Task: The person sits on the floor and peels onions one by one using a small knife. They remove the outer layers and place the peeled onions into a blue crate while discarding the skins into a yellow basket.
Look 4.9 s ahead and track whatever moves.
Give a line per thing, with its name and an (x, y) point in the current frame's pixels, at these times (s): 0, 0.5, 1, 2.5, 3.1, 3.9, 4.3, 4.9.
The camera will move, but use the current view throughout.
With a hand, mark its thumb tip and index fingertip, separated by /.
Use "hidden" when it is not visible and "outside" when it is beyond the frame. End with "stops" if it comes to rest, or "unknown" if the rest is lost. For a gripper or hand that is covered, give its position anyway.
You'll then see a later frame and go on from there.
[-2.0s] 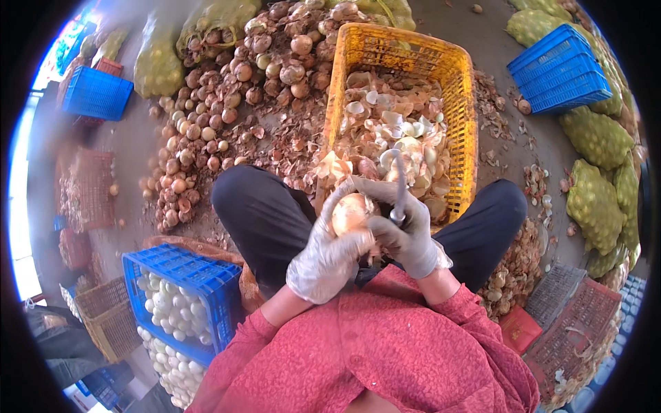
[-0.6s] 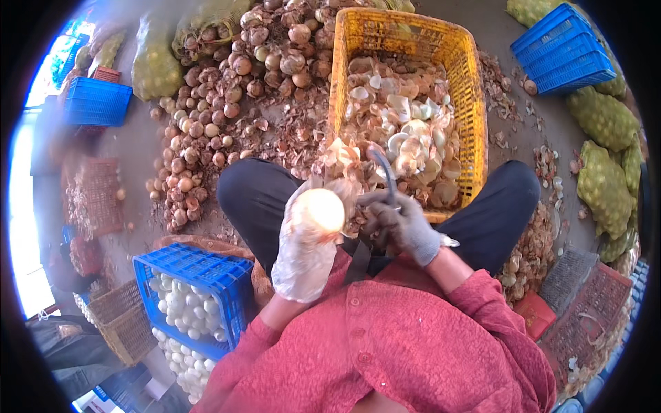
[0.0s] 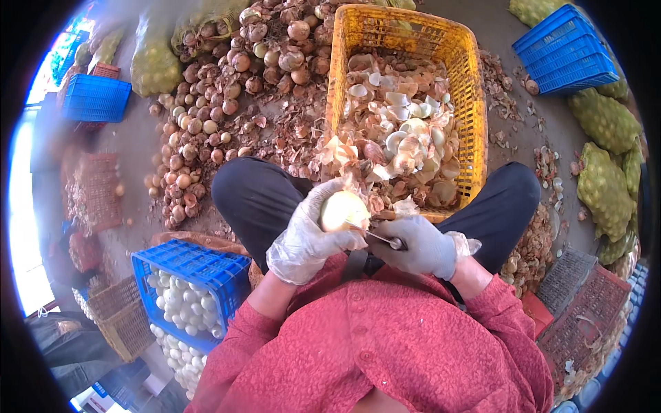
small curved knife: (380, 237) (374, 222) (405, 175) (404, 198) (405, 186) (411, 208) (397, 221) (394, 230)
onion: (344, 214) (341, 207) (363, 216) (375, 273) (371, 222) (362, 217) (377, 228) (377, 235)
left hand: (359, 237)/(342, 185) (354, 221)/(339, 188) (383, 248)/(356, 167) (376, 275)/(372, 217) (386, 232)/(370, 190) (365, 206)/(375, 192) (386, 236)/(391, 222) (394, 262)/(389, 216)
right hand: (375, 247)/(373, 239) (376, 231)/(372, 217) (374, 207)/(362, 194) (380, 201)/(371, 206) (383, 201)/(379, 187) (381, 227)/(384, 202) (375, 239)/(374, 215) (376, 248)/(372, 218)

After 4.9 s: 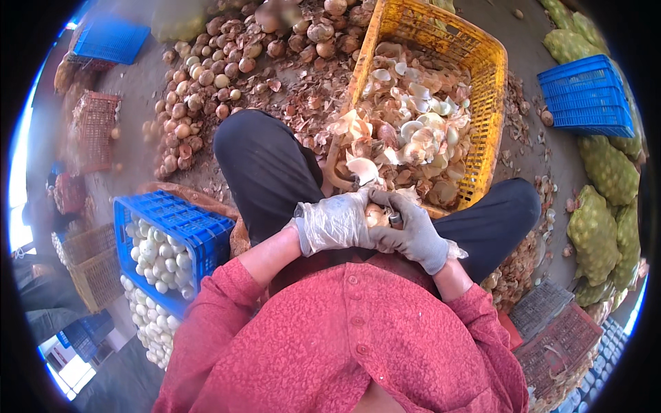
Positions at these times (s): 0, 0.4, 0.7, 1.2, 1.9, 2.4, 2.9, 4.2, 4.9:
small curved knife: (393, 215) (365, 185) (401, 197) (447, 130) (467, 175) (365, 70) (378, 138) (397, 177) (372, 206)
onion: (376, 216) (372, 215) (387, 237) (157, 226) hidden hidden hidden hidden hidden
onion: hidden hidden hidden (251, 112) (251, 112) (255, 86) (302, 132) (367, 185) (359, 189)
left hand: (389, 246)/(392, 200) (386, 238)/(382, 192) (388, 264)/(407, 210) (143, 235)/(154, 204) (243, 123)/(233, 113) (259, 91)/(256, 73) (324, 153)/(298, 101) (385, 209)/(370, 153) (370, 201)/(359, 167)
right hand: (373, 229)/(373, 199) (370, 232)/(373, 195) (387, 218)/(388, 210) (452, 147)/(455, 139) (464, 204)/(471, 194) (345, 92)/(347, 96) (365, 159)/(358, 140) (382, 180)/(381, 160) (373, 220)/(377, 208)

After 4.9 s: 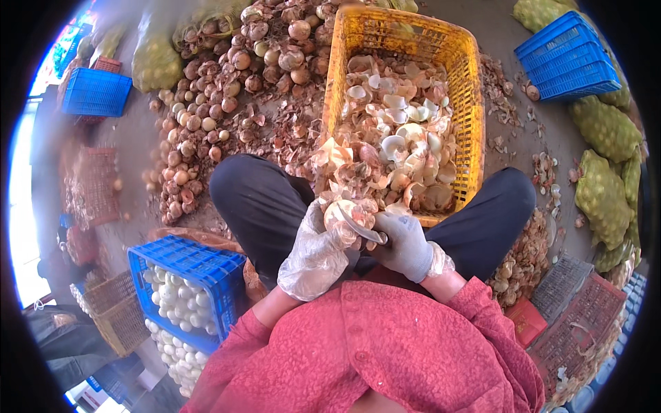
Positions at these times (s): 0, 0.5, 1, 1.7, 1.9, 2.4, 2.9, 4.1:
small curved knife: (362, 229) (331, 217) (386, 181) (390, 246) (379, 236) (416, 187) (379, 251) (392, 189)
onion: (344, 218) (330, 226) (344, 224) (332, 214) (334, 213) (341, 222) (339, 223) (367, 239)
left hand: (354, 229)/(341, 196) (349, 241)/(328, 200) (359, 239)/(343, 188) (353, 232)/(334, 186) (353, 227)/(330, 190) (367, 242)/(340, 203) (359, 238)/(342, 203) (375, 259)/(363, 212)
right hand: (366, 242)/(368, 231) (352, 240)/(349, 226) (365, 223)/(352, 212) (387, 253)/(382, 242) (379, 251)/(380, 241) (392, 209)/(381, 207) (387, 264)/(384, 253) (374, 232)/(369, 201)

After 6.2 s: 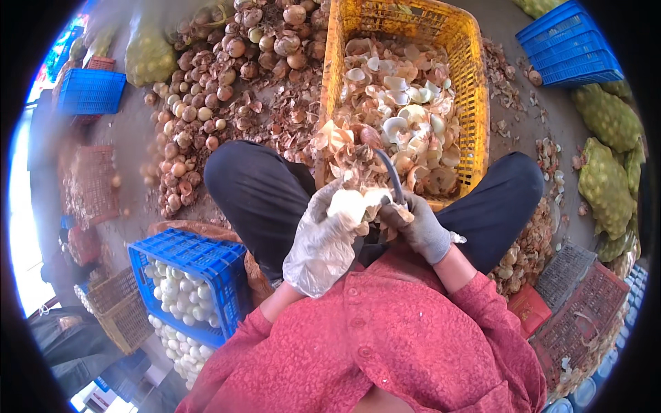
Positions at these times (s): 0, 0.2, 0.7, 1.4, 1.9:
small curved knife: (395, 181) (401, 172) (397, 180) (391, 196) (378, 239)
onion: (347, 209) (358, 211) (364, 222) (344, 218) (344, 219)
left hand: (347, 213)/(341, 182) (363, 220)/(353, 182) (375, 240)/(366, 188) (361, 236)/(344, 184) (354, 230)/(345, 191)
right hand: (380, 212)/(376, 214) (381, 215)/(375, 194) (384, 223)/(376, 192) (389, 221)/(385, 204) (389, 251)/(381, 236)

